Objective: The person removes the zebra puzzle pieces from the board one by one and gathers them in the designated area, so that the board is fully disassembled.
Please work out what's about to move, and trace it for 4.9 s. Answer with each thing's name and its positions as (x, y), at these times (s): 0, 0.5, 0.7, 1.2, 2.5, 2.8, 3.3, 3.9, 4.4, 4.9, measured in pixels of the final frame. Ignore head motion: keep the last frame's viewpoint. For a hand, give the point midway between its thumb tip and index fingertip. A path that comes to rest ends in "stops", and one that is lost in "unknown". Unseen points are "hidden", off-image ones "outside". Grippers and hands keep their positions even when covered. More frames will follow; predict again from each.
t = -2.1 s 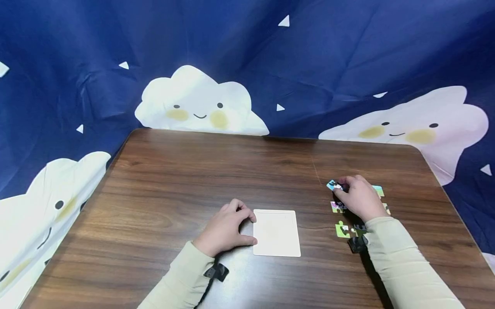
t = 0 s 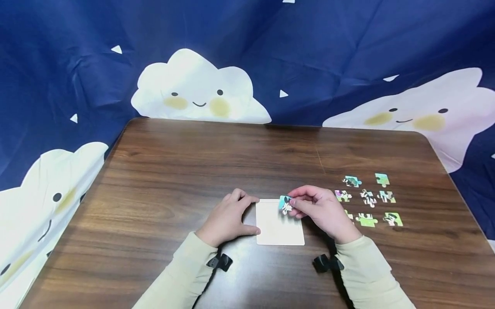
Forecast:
blue corner puzzle piece with zebra ear: (285, 203) (269, 211) (266, 210) (264, 209) stops
teal edge puzzle piece with foliage: (352, 181) (352, 181) (352, 181) (352, 181) (352, 180) (353, 181) (339, 175) (304, 188) (282, 203) (279, 209)
right hand: (295, 199) (278, 207) (276, 207) (279, 203) (359, 180) (361, 181) (350, 175) (315, 186) (293, 200) (288, 204)

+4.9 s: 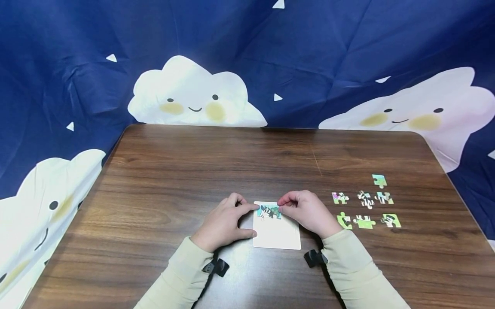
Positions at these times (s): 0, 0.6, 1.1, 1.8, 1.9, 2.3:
right hand: (285, 207) (285, 207) (284, 208) (291, 203) (296, 201) (320, 190)

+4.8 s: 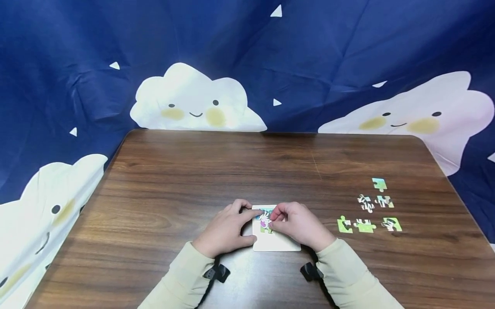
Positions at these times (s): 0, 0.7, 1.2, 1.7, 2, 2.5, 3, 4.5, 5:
blue and green corner puzzle piece: (380, 184) (380, 184) (380, 184) (380, 184) (380, 184) (380, 184) (380, 184) (363, 181) (315, 186)
right hand: (277, 224) (275, 223) (275, 224) (273, 224) (272, 223) (297, 203) (350, 184) (370, 177) (322, 180)

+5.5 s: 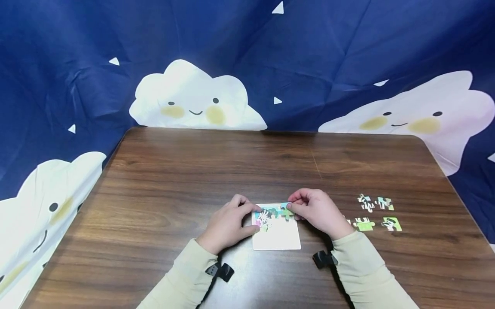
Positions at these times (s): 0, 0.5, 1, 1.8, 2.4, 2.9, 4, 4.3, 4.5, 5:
zebra-striped center puzzle piece: (366, 203) (366, 203) (366, 203) (365, 200) (367, 203) (341, 199) (273, 223) stops
right hand: (295, 205) (295, 209) (312, 206) (368, 200) (371, 201) (348, 191) (283, 216) (282, 220) stops

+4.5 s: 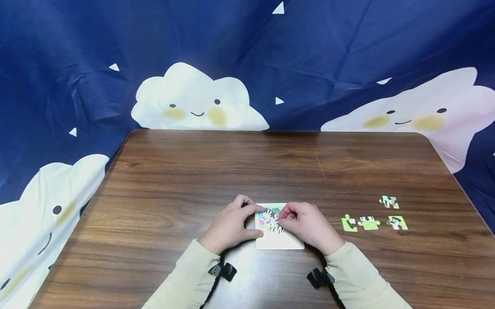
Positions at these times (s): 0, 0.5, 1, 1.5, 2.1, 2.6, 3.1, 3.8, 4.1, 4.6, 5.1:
edge puzzle piece with zebra rump: (389, 202) (389, 202) (389, 202) (389, 202) (389, 202) (391, 201) (385, 201) (348, 195) (326, 203) (297, 220) (289, 224)
right hand: (286, 222) (284, 222) (305, 210) (347, 197) (396, 196) (397, 203) (396, 200) (356, 190) (335, 197) (306, 214) (299, 219)

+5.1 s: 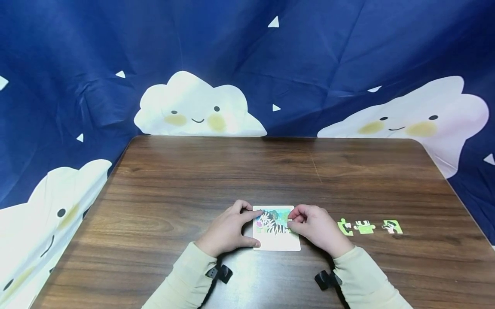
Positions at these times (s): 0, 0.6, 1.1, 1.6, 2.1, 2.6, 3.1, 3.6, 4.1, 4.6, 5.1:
lime green corner puzzle piece: (345, 227) (345, 227) (345, 227) (345, 227) (346, 230) (335, 230) (301, 233) (280, 235) (265, 236) stops
right hand: (295, 222) (296, 225) (317, 222) (342, 227) (354, 233) (343, 233) (310, 237) (289, 238) (278, 238) (275, 238) (283, 235)

